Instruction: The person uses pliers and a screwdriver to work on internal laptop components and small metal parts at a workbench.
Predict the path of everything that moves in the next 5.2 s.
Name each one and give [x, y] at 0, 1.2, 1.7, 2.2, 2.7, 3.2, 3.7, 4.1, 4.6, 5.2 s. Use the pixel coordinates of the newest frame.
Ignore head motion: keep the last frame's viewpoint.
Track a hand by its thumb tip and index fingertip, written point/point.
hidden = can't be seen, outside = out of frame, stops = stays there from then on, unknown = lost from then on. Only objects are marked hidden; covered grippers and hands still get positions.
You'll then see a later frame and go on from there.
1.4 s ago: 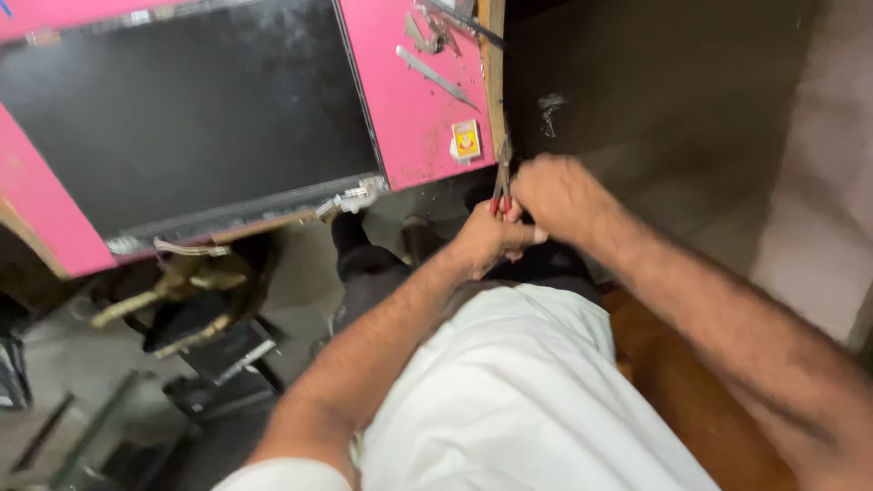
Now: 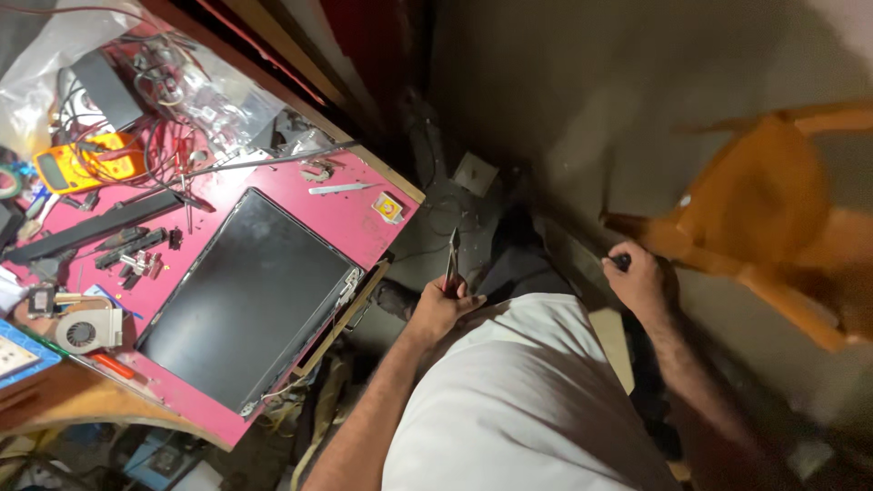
red-handled pliers: [452, 267] hidden hidden hidden [408, 268] [430, 241] [432, 233] [433, 239] stops
black-handled screwdriver: [619, 262] hidden hidden hidden [501, 195] [484, 197] [476, 157] [448, 149] [458, 160] [471, 177]
small metal laptop hinge: [530, 107] [530, 107] [518, 128] [501, 158] [476, 202] [472, 208] [476, 179] [472, 182] [468, 186] [463, 191]
yellow matchbox: [389, 207] [389, 207] [389, 207] [389, 207] [389, 207] [389, 207] [389, 207] [417, 169] [279, 126] hidden
right hand: [602, 256]/[613, 252] [553, 125]/[553, 118] [537, 105]/[542, 99] [502, 179]/[504, 172] [480, 200]/[479, 199] [467, 193]/[465, 188] [455, 173]/[453, 166] [437, 162]/[444, 143] [305, 116]/[300, 74] [461, 186]/[450, 172]

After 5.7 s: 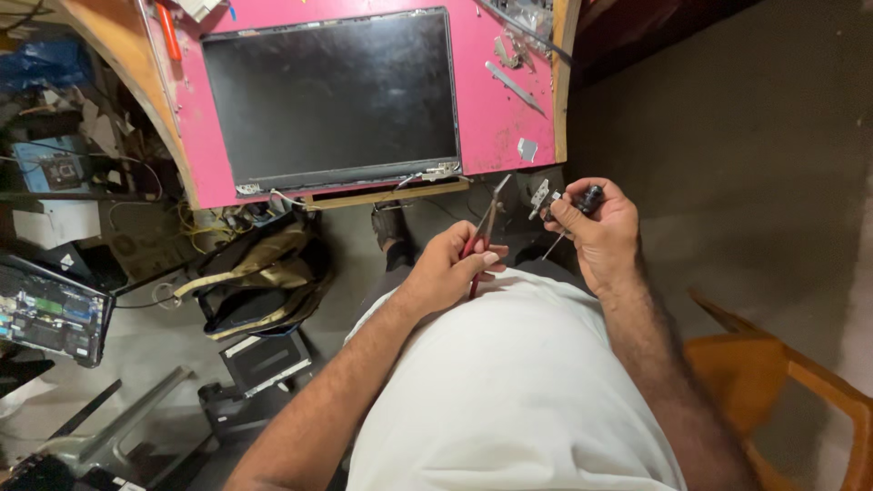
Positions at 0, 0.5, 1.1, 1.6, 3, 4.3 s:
black-handled screwdriver: [584, 206] [593, 208] [590, 215] [585, 217] [590, 219] [586, 224]
small metal laptop hinge: [544, 199] [552, 205] [551, 221] [547, 225] [548, 221] [537, 223]
left hand: [491, 255]/[482, 251] [471, 272]/[480, 242] [461, 258]/[476, 239] [464, 257]/[475, 241] [462, 255]/[474, 240] [472, 249]/[476, 240]
right hand: [559, 202]/[570, 190] [569, 207]/[581, 195] [569, 219]/[577, 205] [563, 220]/[571, 206] [565, 221]/[575, 210] [549, 221]/[568, 219]

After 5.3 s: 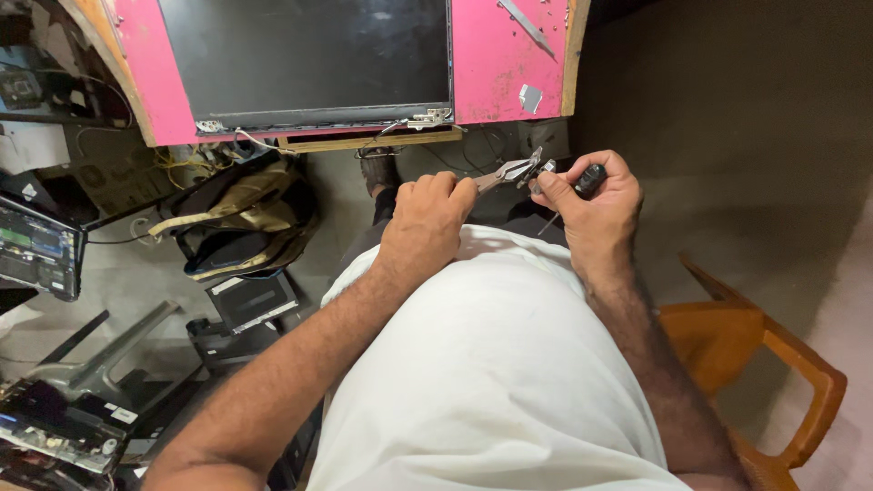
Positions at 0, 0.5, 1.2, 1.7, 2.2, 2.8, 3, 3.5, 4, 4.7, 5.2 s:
red-handled pliers: [491, 179] [496, 175] [503, 174] [502, 176] [479, 207] [490, 184] [494, 187] [489, 194] [491, 191] [493, 171] [483, 202]
black-handled screwdriver: [585, 183] [575, 182] [563, 193] [566, 191] [594, 190] [605, 189] [602, 195] [593, 199] [594, 198] [627, 203] [628, 195]
small metal laptop hinge: [536, 169] [537, 159] [537, 155] [541, 155] [548, 162] [554, 168] [547, 185] [538, 200] [537, 197] [562, 193] [567, 182]
left hand: [449, 214]/[467, 196] [457, 219]/[469, 202] [472, 230]/[476, 208] [477, 226]/[479, 206] [481, 231]/[461, 239] [466, 219]/[461, 211] [449, 219]/[461, 196] [443, 219]/[452, 197] [478, 224]/[456, 185] [462, 186]/[474, 162] [483, 231]/[465, 228]
right hand: [546, 172]/[567, 175] [538, 168]/[559, 174] [535, 164]/[556, 183] [535, 166]/[553, 181] [549, 174]/[573, 176] [561, 178]/[585, 178] [559, 189]/[580, 185] [550, 201]/[572, 192] [551, 197]/[574, 190] [574, 199]/[596, 195] [575, 187]/[596, 183]

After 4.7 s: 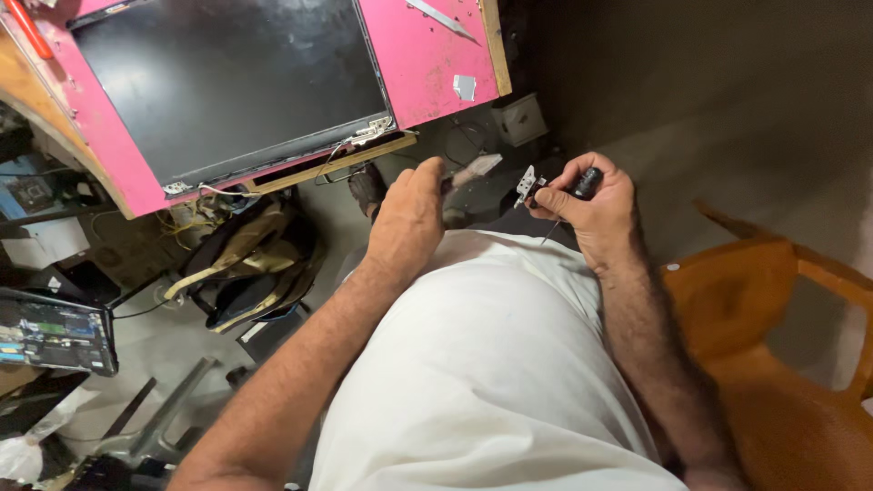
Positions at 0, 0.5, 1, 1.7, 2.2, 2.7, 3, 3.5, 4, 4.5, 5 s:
red-handled pliers: [461, 177] [460, 208] [455, 198] [452, 196] [434, 186] [419, 197] [432, 185] [553, 185] [577, 237] [587, 260] [593, 233]
black-handled screwdriver: [584, 185] [585, 177] [531, 71] [538, 61] [473, 23] outside [428, 18] stops
small metal laptop hinge: [529, 185] [534, 174] [489, 90] [482, 69] [482, 69] [482, 69] [482, 69] [482, 69] [483, 92] [483, 115] [484, 140]
left hand: [435, 198]/[440, 173] [466, 236]/[449, 236] [459, 230]/[445, 235] [455, 227]/[441, 232] [441, 215]/[434, 223] [426, 220]/[423, 229] [421, 193]/[434, 209] [540, 180]/[544, 204] [480, 124]/[482, 100] [470, 104]/[471, 63] [472, 130]/[471, 136]
right hand: [544, 189]/[564, 181] [544, 177]/[564, 169] [502, 81]/[508, 71] [518, 71]/[528, 58] [476, 37]/[478, 17] [438, 28]/[439, 25] [469, 104]/[482, 90] [545, 195]/[539, 190] [560, 236]/[561, 235] [571, 262]/[573, 257] [569, 265]/[581, 258]

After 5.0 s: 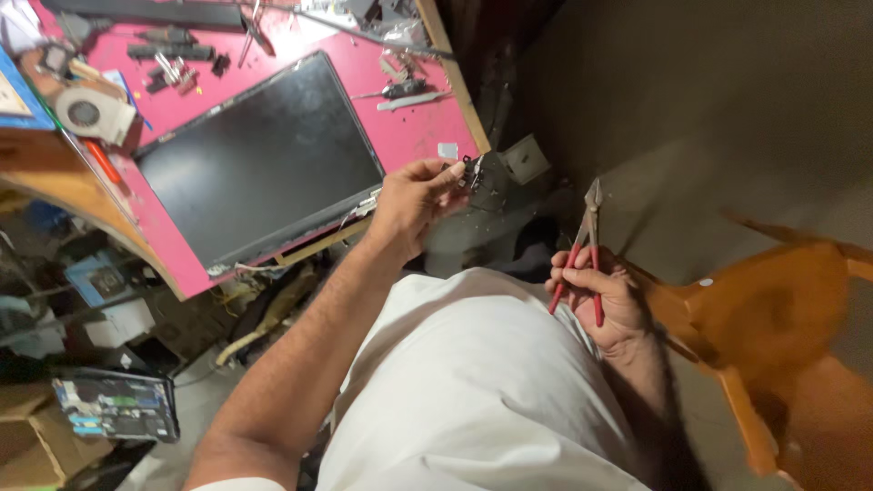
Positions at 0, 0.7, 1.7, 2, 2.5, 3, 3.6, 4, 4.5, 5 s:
red-handled pliers: [588, 239] [526, 211] [525, 210] [523, 209] [527, 210] [534, 219] [535, 220] [533, 221] [531, 230] [544, 226]
small metal laptop hinge: [471, 172] [470, 180] [475, 180] [475, 179] [487, 181] [498, 192] [498, 195] [496, 203] [493, 208] [485, 205]
left hand: [457, 165]/[459, 171] [453, 177]/[462, 187] [459, 177]/[469, 186] [463, 176]/[472, 183] [476, 179]/[482, 187] [485, 189]/[493, 194] [487, 194]/[495, 198] [484, 201]/[493, 204] [482, 213]/[493, 211] [472, 212]/[484, 211]
right hand: [572, 272]/[581, 264] [541, 248]/[536, 215] [523, 245]/[548, 225] [526, 244]/[546, 205] [527, 230]/[547, 224] [541, 230]/[552, 234] [533, 235]/[558, 237] [528, 235]/[559, 242] [528, 239]/[560, 248] [549, 240]/[555, 217]

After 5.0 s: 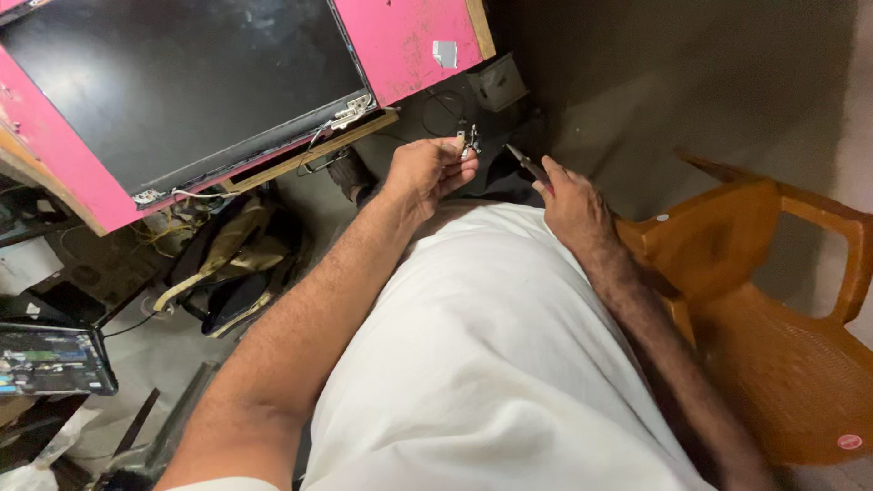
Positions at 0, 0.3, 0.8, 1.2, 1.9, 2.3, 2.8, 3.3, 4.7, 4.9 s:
red-handled pliers: [532, 168] [531, 165] [522, 181] [531, 168] [518, 160] [515, 162] [515, 164] [564, 149] [509, 124] [508, 122]
small metal laptop hinge: [469, 139] [469, 138] [470, 139] [472, 138] [475, 145] [472, 143] [475, 142] [548, 102] [538, 69] [539, 66]
left hand: [455, 146]/[468, 146] [458, 143]/[465, 145] [460, 140]/[463, 143] [461, 139]/[463, 143] [464, 138]/[465, 146] [460, 139]/[465, 147] [464, 135]/[471, 145] [498, 143]/[488, 148] [489, 169]/[471, 146] [490, 162]/[466, 145]
right hand: [536, 184]/[545, 159] [535, 182]/[544, 161] [542, 180]/[531, 151] [541, 183]/[532, 156] [546, 166]/[539, 137] [534, 171]/[534, 162] [507, 185]/[536, 177] [526, 169]/[534, 183] [492, 113]/[477, 142] [488, 119]/[473, 130]

